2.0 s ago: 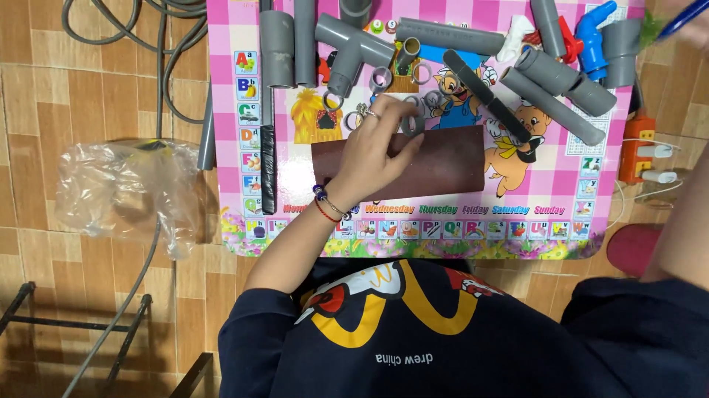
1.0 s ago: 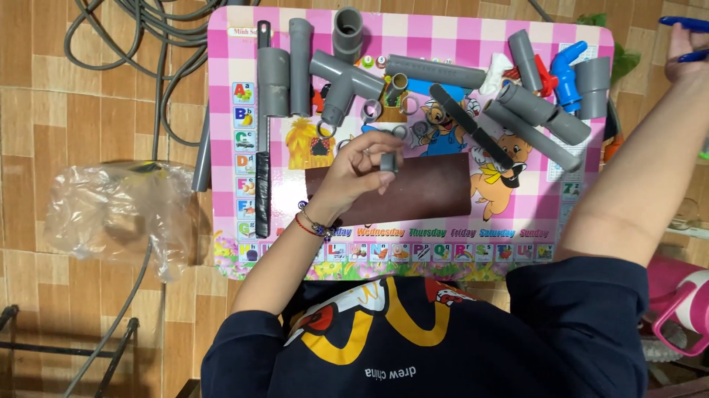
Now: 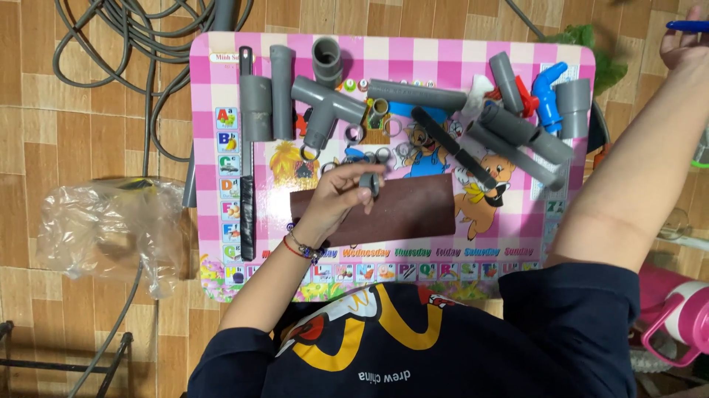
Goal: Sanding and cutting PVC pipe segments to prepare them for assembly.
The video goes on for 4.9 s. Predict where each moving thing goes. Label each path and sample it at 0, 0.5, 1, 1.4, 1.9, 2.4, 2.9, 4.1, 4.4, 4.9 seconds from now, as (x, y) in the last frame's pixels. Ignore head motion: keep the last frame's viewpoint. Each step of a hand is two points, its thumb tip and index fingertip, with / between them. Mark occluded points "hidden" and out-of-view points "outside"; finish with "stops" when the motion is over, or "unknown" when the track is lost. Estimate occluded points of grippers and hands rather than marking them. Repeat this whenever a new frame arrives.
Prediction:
short gray PVC ring: (369, 184) (368, 183) (358, 170) (378, 220) (381, 223) (386, 224) (383, 205) (393, 205) (446, 174) (431, 174)
blue-handled tool: (689, 27) outside hidden hidden hidden hidden hidden hidden hidden hidden
left hand: (370, 192)/(382, 168) (373, 196)/(378, 169) (361, 181)/(356, 142) (374, 234)/(375, 213) (370, 235)/(376, 228) (373, 236)/(391, 234) (380, 227)/(388, 190) (379, 234)/(380, 177) stops

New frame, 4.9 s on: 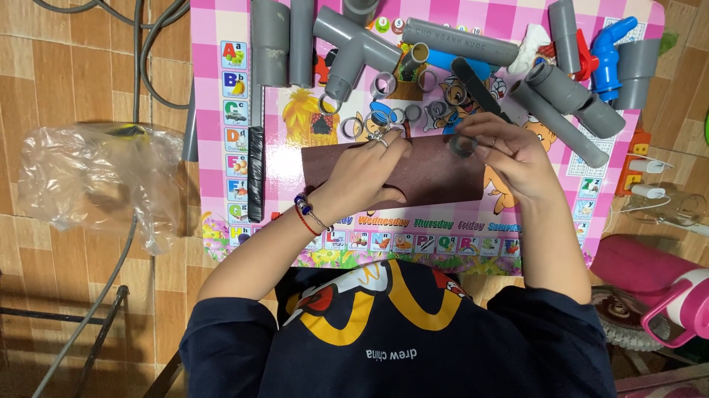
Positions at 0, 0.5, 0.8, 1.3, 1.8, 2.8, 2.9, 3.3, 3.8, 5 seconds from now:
short gray PVC ring: (462, 145) (409, 180) (418, 168) (430, 159) (428, 163) (422, 174) (423, 163) (420, 166) hidden hidden
right hand: (475, 149)/(467, 130) (409, 188)/(404, 173) (419, 177)/(414, 158) (427, 171)/(426, 148) (413, 176)/(420, 154) (414, 184)/(430, 176) (414, 183)/(432, 171) (405, 178)/(421, 163) (421, 200)/(434, 186) (429, 186)/(427, 165)

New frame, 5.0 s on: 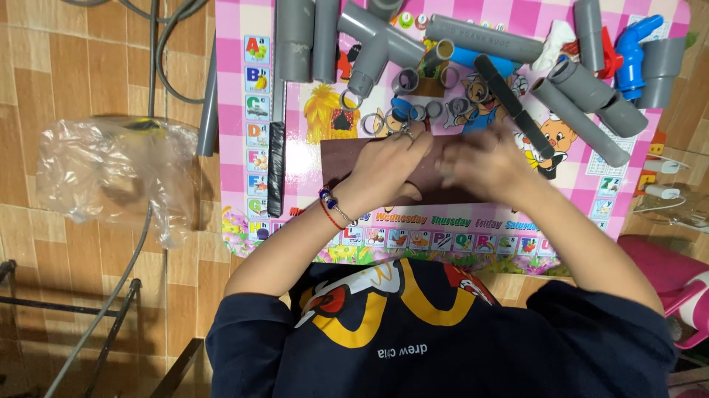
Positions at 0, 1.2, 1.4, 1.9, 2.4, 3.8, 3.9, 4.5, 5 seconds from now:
short gray PVC ring: hidden (465, 208) (460, 189) (455, 158) (451, 157) (462, 148) (452, 157) (427, 171) (438, 161)
brown sandpaper sheet: (410, 170) (410, 170) (410, 170) (410, 170) (410, 170) (397, 159) (393, 160) stops
left hand: (415, 197)/(427, 144) (450, 225)/(454, 214) (446, 203)/(438, 200) (445, 171)/(427, 179) (438, 164)/(423, 170) (428, 184)/(419, 151) (419, 189)/(415, 149) stops
right hand: (442, 180)/(441, 159) (488, 205)/(452, 225) (457, 197)/(452, 204) (450, 172)/(459, 167) (449, 162)/(456, 167) (454, 159)/(466, 161) (448, 162)/(461, 164) (433, 173)/(449, 157) (434, 167)/(448, 166)

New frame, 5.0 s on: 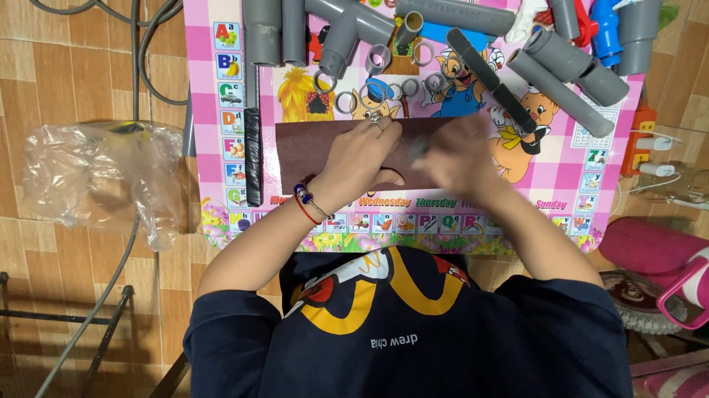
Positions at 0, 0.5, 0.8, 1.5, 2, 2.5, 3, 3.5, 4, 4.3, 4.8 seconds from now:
short gray PVC ring: (418, 149) (423, 135) (418, 138) (450, 134) (427, 152) (435, 147) (428, 146) (429, 155) (433, 152) (433, 154) (428, 142)
left hand: (399, 184)/(397, 134) (399, 184)/(398, 135) (399, 186)/(398, 136) (407, 185)/(409, 134) (431, 168)/(430, 136) (425, 165)/(426, 132) (430, 164)/(427, 133) (415, 139)/(428, 138) (412, 148)/(428, 134) (416, 148)/(429, 137) (424, 159)/(432, 132)
right hand: (413, 155)/(429, 155) (410, 150)/(429, 156) (416, 146)/(428, 156) (459, 135)/(452, 145) (432, 156)/(437, 168) (436, 147)/(444, 165) (433, 162)/(431, 161) (431, 162)/(426, 176) (435, 157)/(432, 173) (432, 159)/(428, 172) (432, 144)/(431, 146)

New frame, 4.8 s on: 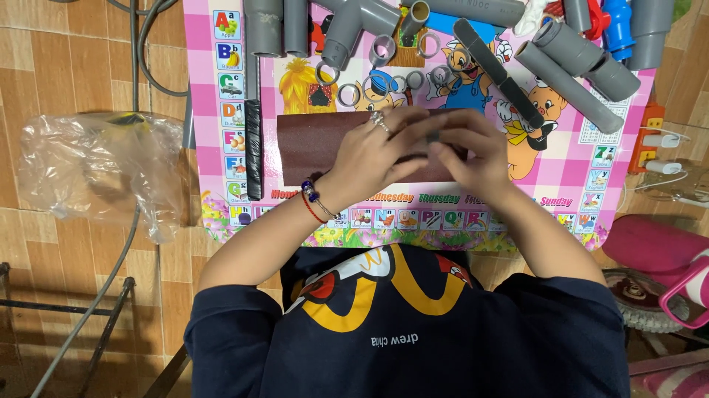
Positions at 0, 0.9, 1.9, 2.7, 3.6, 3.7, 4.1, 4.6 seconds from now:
short gray PVC ring: (433, 136) (404, 155) (415, 145) (415, 158) (492, 94) (490, 95) (475, 99) (475, 99)
left hand: (428, 154)/(437, 126) (409, 184)/(422, 104) (405, 181)/(422, 105) (406, 180)/(423, 106) (403, 180)/(425, 110) (406, 180)/(427, 113) (415, 121)/(425, 86) (239, 34)/(250, 15)
right hand: (436, 139)/(436, 141) (416, 151)/(419, 156) (417, 154)/(423, 139) (414, 162)/(426, 142) (484, 101)/(486, 99) (483, 106)/(487, 99) (507, 237)/(495, 224) (483, 237)/(480, 238)

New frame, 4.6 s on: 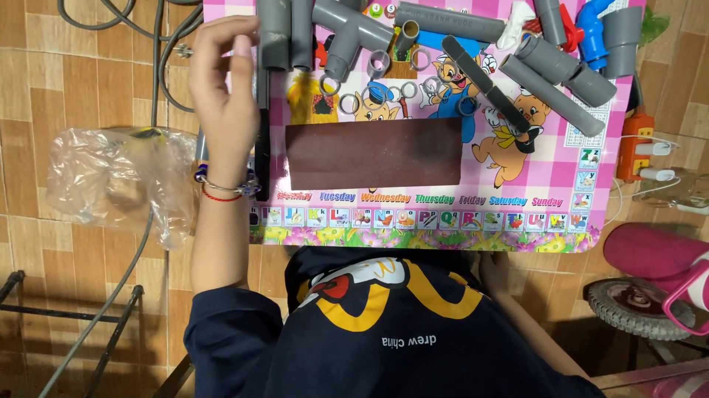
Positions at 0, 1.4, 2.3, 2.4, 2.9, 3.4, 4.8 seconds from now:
short gray PVC ring: (468, 106) (468, 106) (468, 106) (468, 106) (471, 114) (474, 121) (481, 106)
gray PVC tee fitting: (351, 30) (351, 30) (351, 30) (351, 30) (344, 50) (426, 84) (373, 59)
left hand: (256, 45)/(266, 28) (284, 72)/(284, 61) (301, 61)/(298, 52) (334, 55)/(325, 47) (341, 59)/(323, 29) (394, 104)/(400, 72) (356, 93)/(343, 71)
right hand: (479, 248)/(477, 249) (462, 255)/(461, 248) (476, 272)/(476, 273) (479, 263)/(469, 248) (469, 117)/(479, 102) (464, 132)/(491, 112) (473, 121)/(495, 100)

